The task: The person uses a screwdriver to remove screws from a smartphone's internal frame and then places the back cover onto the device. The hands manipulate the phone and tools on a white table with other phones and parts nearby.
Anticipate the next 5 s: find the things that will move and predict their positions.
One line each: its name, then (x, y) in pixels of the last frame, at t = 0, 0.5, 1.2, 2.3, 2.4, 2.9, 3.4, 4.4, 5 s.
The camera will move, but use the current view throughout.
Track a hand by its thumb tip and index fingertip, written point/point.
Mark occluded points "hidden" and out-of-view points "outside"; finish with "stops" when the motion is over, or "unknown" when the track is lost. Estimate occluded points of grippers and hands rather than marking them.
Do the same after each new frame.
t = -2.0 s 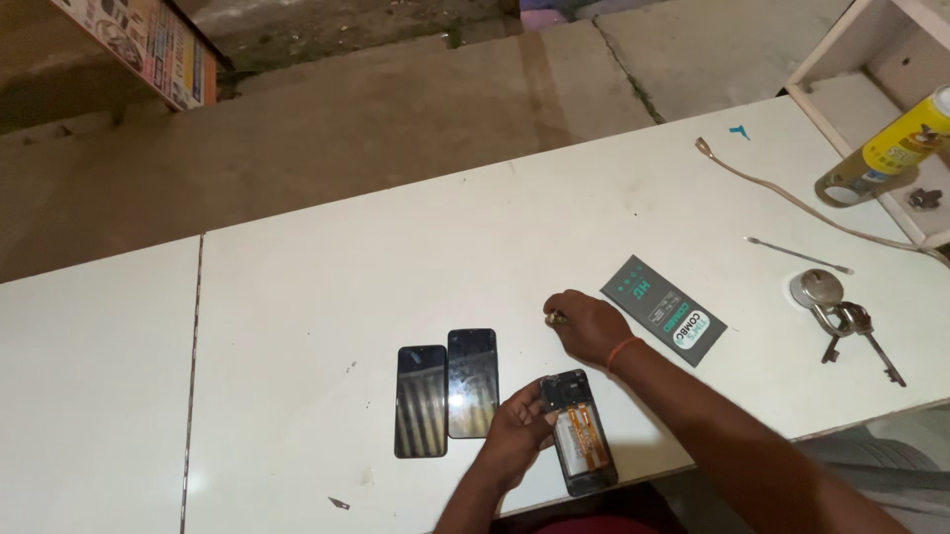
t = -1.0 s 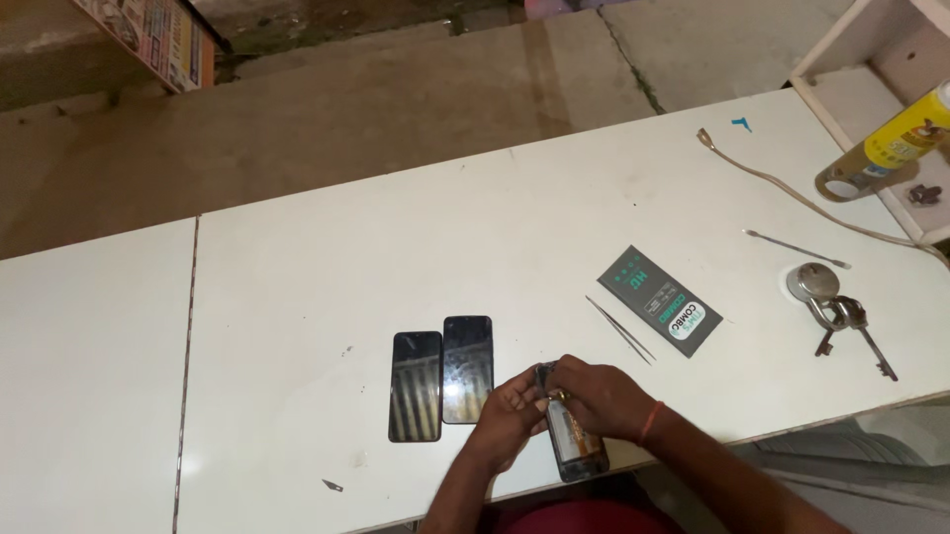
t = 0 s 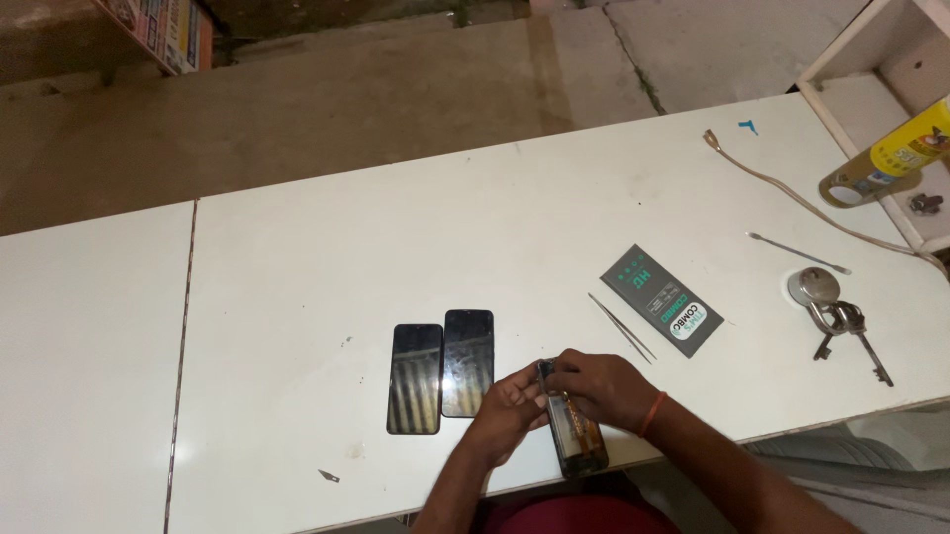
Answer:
small yellow screwdriver: hidden hidden hidden (622, 344) (613, 357) (595, 384) (594, 389) hidden hidden
right hand: (557, 390)/(551, 387) (563, 392)/(552, 388) (565, 395)/(554, 386) (605, 335)/(594, 342) (631, 333)/(609, 343) (596, 384)/(598, 372) (588, 390)/(590, 379) (568, 382)/(580, 379) (558, 397)/(561, 388)

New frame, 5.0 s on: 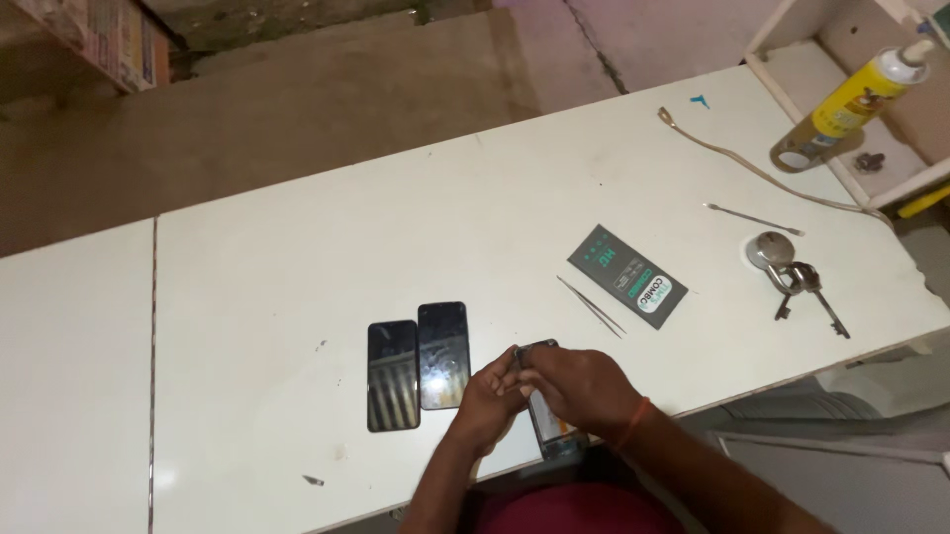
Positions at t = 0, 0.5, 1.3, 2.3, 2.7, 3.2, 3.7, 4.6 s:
opened smartphone with exposed battery: (551, 406) (547, 415) (542, 402) (537, 410) (547, 399) (539, 405) (541, 422) (533, 418)
small yellow screwdriver: hidden hidden hidden hidden (559, 343) (586, 297) (576, 292) (495, 327)
left hand: (529, 390)/(517, 350) (526, 395)/(511, 351) (527, 397)/(516, 350) (531, 392)/(513, 349) (532, 380)/(512, 342) (531, 376)/(510, 352) (527, 399)/(511, 382) (523, 386)/(506, 363)
right hand: (528, 378)/(531, 369) (539, 386)/(518, 368) (534, 383)/(512, 377) (533, 383)/(516, 382) (549, 349)/(550, 312) (580, 294)/(601, 265) (562, 292)/(565, 278) (495, 330)/(489, 326)

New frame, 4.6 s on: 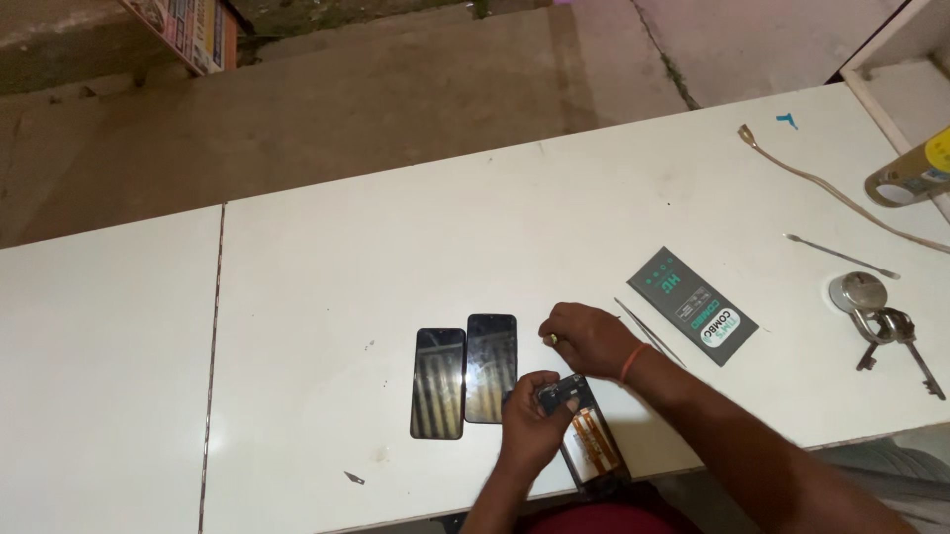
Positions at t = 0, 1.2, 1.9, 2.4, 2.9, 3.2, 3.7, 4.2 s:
opened smartphone with exposed battery: (583, 436) (538, 395) (574, 398) stops
small yellow screwdriver: (551, 340) (614, 324) (653, 332) (619, 357) (608, 358) (610, 357) (611, 342) (610, 342)
left hand: (574, 403)/(557, 377) (508, 362)/(505, 352) (557, 352)/(550, 345) (561, 359)/(551, 345) (575, 370)/(556, 346) stops
right hand: (551, 343)/(546, 338) (598, 332)/(604, 331) (628, 343)/(629, 339) (598, 367)/(596, 362) (589, 369)/(588, 363) (590, 370)/(589, 364) stops

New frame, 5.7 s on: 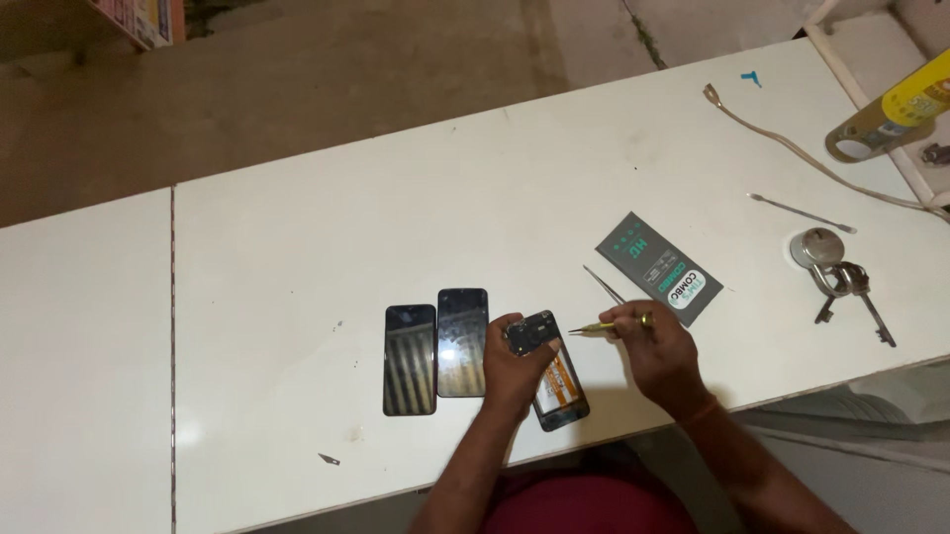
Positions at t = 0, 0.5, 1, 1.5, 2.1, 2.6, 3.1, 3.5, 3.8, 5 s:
small yellow screwdriver: (610, 325) (600, 336) (596, 337) (590, 342) (587, 332) (583, 330) (586, 332) (584, 330) (583, 331) (594, 317)
right hand: (623, 319)/(617, 316) (609, 332)/(604, 326) (601, 335)/(598, 328) (577, 350)/(588, 310) (588, 338)/(587, 303) (566, 339)/(573, 304) (569, 336)/(592, 326) (572, 332)/(574, 310) (574, 337)/(577, 318) (589, 322)/(597, 305)

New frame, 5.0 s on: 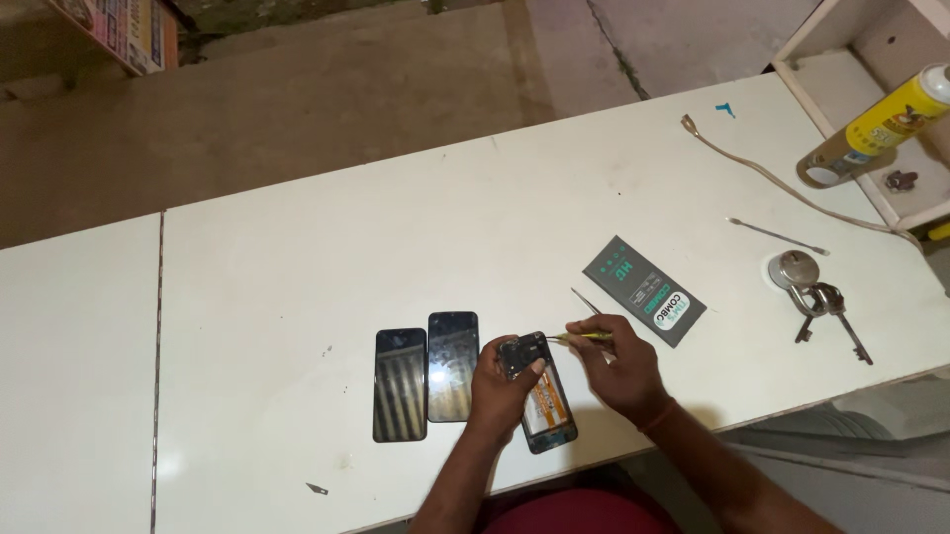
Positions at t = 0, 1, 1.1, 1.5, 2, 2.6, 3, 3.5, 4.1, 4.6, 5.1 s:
small yellow screwdriver: (580, 337) (564, 328) (563, 331) (560, 341) (557, 334) (543, 336) (553, 342) (565, 350) (567, 357) (565, 358) (559, 363)
right hand: (576, 342)/(584, 325) (558, 335)/(556, 312) (556, 335)/(555, 323) (555, 347)/(556, 332) (552, 341)/(556, 326) (534, 343)/(543, 333) (526, 346)/(526, 336) (555, 359)/(562, 339) (559, 365)/(564, 344) (556, 367)/(559, 349) (546, 367)/(544, 351)

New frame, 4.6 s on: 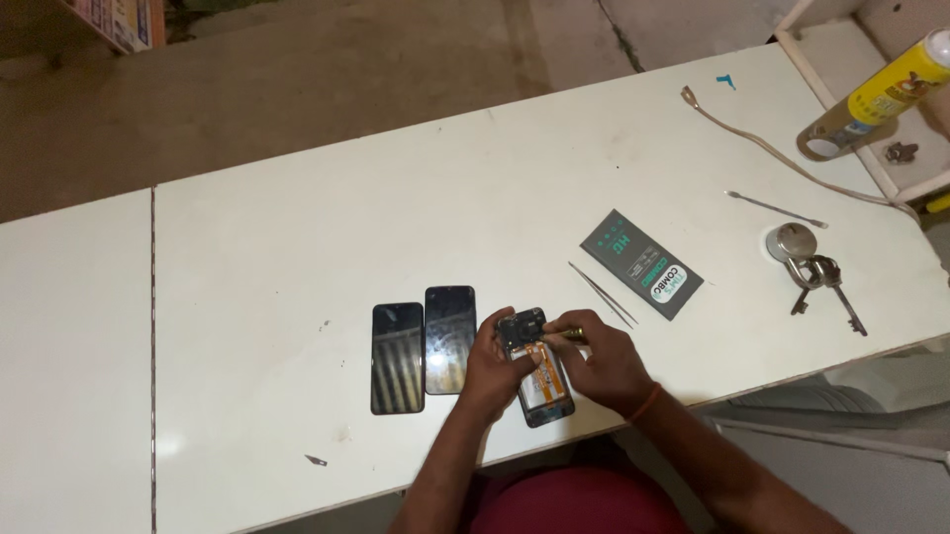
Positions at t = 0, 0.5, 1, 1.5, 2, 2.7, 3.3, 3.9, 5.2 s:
small yellow screwdriver: (563, 334) (556, 338) (586, 326) (578, 328) (577, 327) (573, 330) (572, 327) (572, 327) (528, 341)
right hand: (553, 343)/(557, 325) (543, 342)/(542, 326) (575, 330)/(583, 313) (572, 333)/(579, 314) (567, 334)/(573, 317) (555, 335)/(570, 323) (563, 334)/(571, 319) (566, 332)/(570, 315) (523, 350)/(523, 335)

